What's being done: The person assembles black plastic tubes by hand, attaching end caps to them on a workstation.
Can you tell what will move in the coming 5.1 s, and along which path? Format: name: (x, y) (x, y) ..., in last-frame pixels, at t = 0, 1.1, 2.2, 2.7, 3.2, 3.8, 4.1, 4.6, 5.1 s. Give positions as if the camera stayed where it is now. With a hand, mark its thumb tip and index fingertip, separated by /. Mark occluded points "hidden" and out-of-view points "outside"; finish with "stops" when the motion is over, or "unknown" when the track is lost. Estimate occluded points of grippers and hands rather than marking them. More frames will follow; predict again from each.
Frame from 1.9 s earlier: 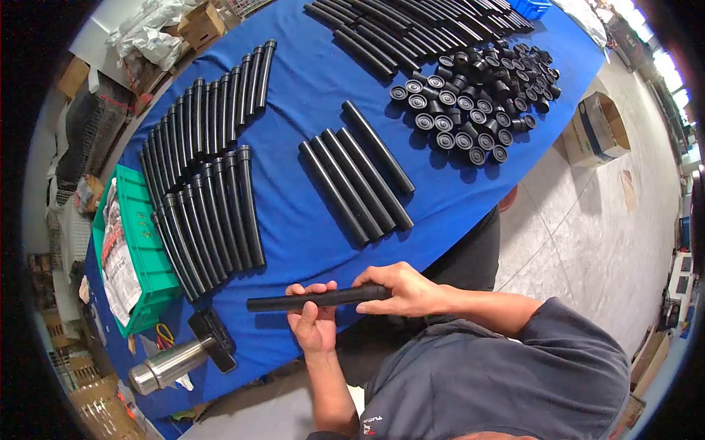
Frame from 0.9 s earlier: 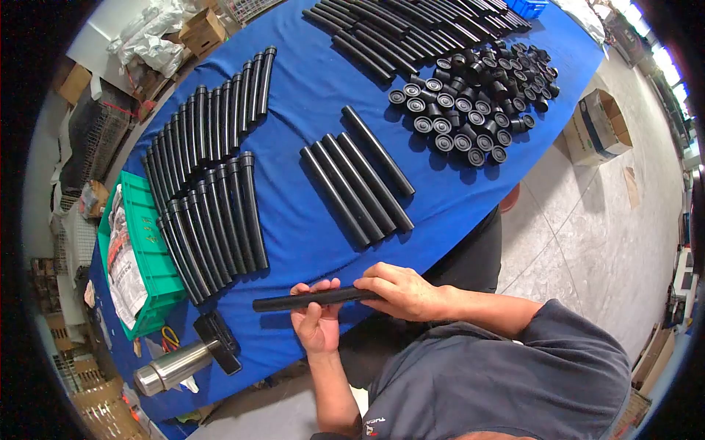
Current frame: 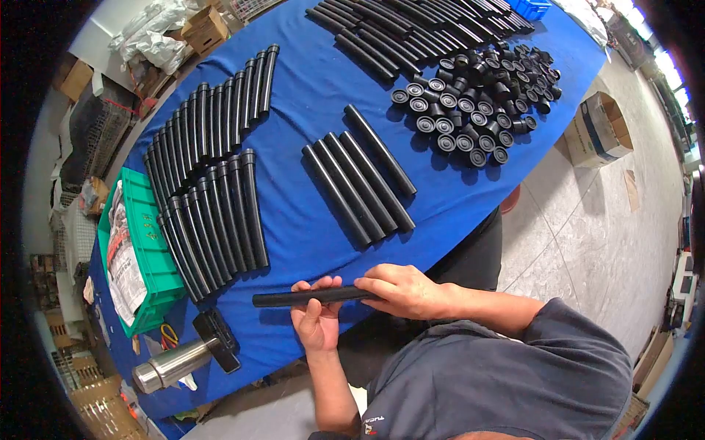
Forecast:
black plastic tube: (315, 296) (315, 298) (316, 295) (320, 298) (339, 302) (227, 172) (218, 115) (209, 115) (212, 112)
black end cap: (377, 291) (379, 293) (382, 290) (388, 286) (399, 281) (229, 125) (222, 82) (212, 84) (215, 80)
left hand: (314, 302)/(305, 284) (313, 305)/(304, 287) (316, 302)/(307, 285) (318, 305)/(307, 289) (323, 316)/(304, 296) (236, 184)/(217, 171) (223, 113)/(209, 109) (213, 104)/(205, 103) (220, 105)/(203, 104)
right hand: (367, 306)/(359, 284) (369, 307)/(360, 284) (368, 305)/(365, 281) (369, 301)/(365, 281) (386, 299)/(378, 281) (445, 202)/(447, 191) stops

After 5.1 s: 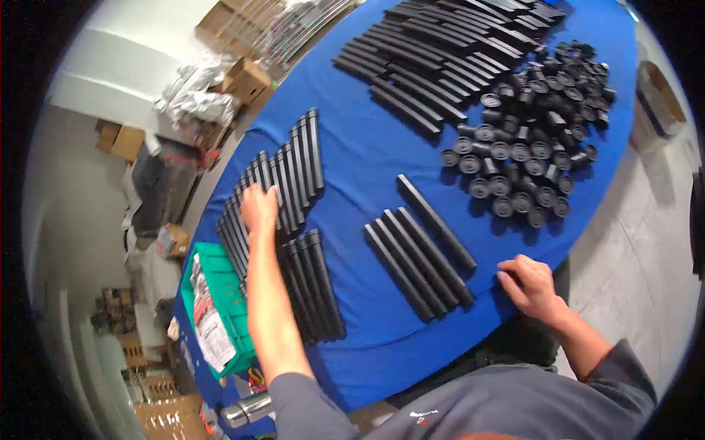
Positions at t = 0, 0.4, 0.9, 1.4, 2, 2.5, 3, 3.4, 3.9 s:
black plastic tube: (400, 273) (400, 273) (400, 273) (391, 281) (364, 331) (360, 352) stops
black end cap: (449, 158) (449, 158) (449, 158) (449, 158) (449, 158) (475, 206) (499, 263) (496, 261) hidden
left hand: (274, 187)/(257, 188) (335, 235)/(321, 225) (367, 267)/(357, 261) (387, 272)/(375, 275) (372, 326)/(363, 308) (375, 341)/(368, 326) (376, 340)/(368, 324) (442, 333)/(414, 312) (456, 280)/(447, 247)
right hand: (502, 276)/(504, 269) (501, 281)/(504, 273) (501, 280)/(504, 272) (500, 277)/(502, 269) (497, 279)/(500, 270) (449, 168)/(441, 148) (499, 275)/(493, 248) (492, 285)/(478, 256) (468, 262)/(453, 242)

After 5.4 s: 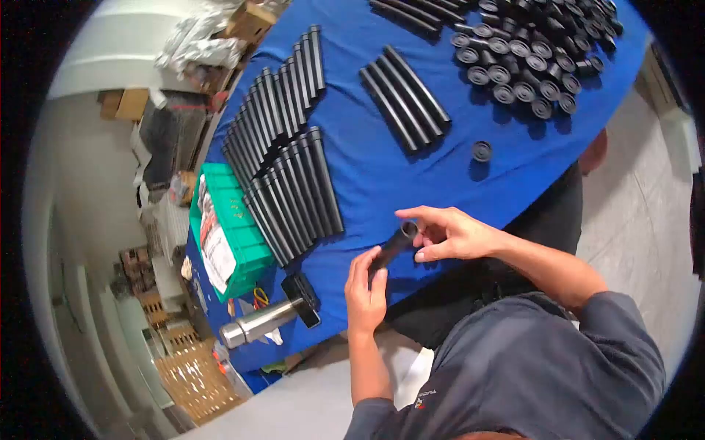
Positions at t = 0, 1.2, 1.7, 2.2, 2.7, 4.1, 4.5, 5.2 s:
black plastic tube: (388, 251) (407, 250) (377, 264) (397, 255) (406, 251) (365, 249) (358, 254) (357, 250)
black end cap: (481, 152) (481, 152) (481, 152) (481, 152) (481, 152) (481, 152) (455, 185) (426, 225)
left hand: (383, 270)/(378, 251) (407, 267)/(398, 252) (370, 270)/(381, 255) (393, 266)/(378, 250) (405, 268)/(398, 246) (388, 244)/(374, 228) (393, 248)/(371, 233) (392, 241)/(376, 230)
right hand: (419, 259)/(398, 218) (427, 247)/(416, 227) (426, 267)/(405, 238) (427, 260)/(405, 232) (429, 252)/(410, 229) (462, 205)/(450, 166) (462, 199)/(449, 174) (424, 237)/(411, 216)

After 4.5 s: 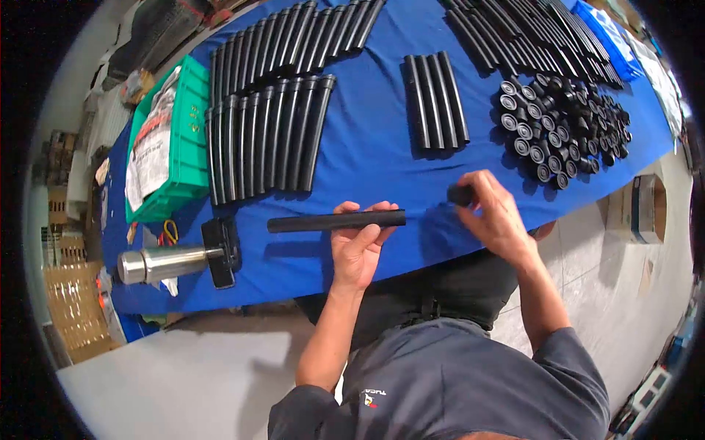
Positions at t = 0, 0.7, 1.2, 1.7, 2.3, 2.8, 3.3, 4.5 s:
black plastic tube: (337, 221) (338, 217) (340, 216) (340, 222) (343, 224) (348, 226) stops
black end cap: (460, 196) (417, 220) (416, 219) (417, 215) (418, 218) (421, 226) (423, 225) (420, 236)
left hand: (376, 229)/(357, 205) (376, 222)/(360, 205) (380, 220)/(367, 207) (360, 226)/(360, 202) (356, 226)/(353, 211) (356, 230)/(349, 211) stops
right hand: (461, 210)/(463, 184) (412, 231)/(407, 206) (413, 230)/(409, 206) (403, 231)/(403, 206) (404, 230)/(404, 207) (405, 237)/(405, 211) (405, 236)/(405, 213) (404, 247)/(403, 222)

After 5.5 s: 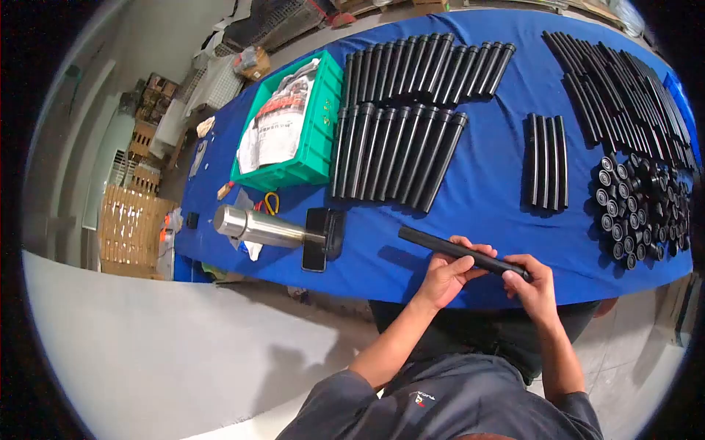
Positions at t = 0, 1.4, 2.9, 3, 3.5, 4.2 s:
black plastic tube: (460, 252) (460, 252) (381, 148) (377, 145) (376, 146) (385, 151)
black end cap: (520, 274) (518, 278) (394, 106) (389, 105) (387, 105) (401, 106)
left hand: (469, 258)/(470, 245) (468, 256)/(467, 243) (386, 148)/(372, 141) (383, 145)/(369, 140) (380, 144)/(366, 130) (501, 202)/(497, 191)
right hand: (504, 279)/(506, 265) (508, 280)/(513, 260) (535, 260)/(537, 231) (535, 260)/(535, 234) (534, 261)/(530, 243) (531, 265)/(524, 250)

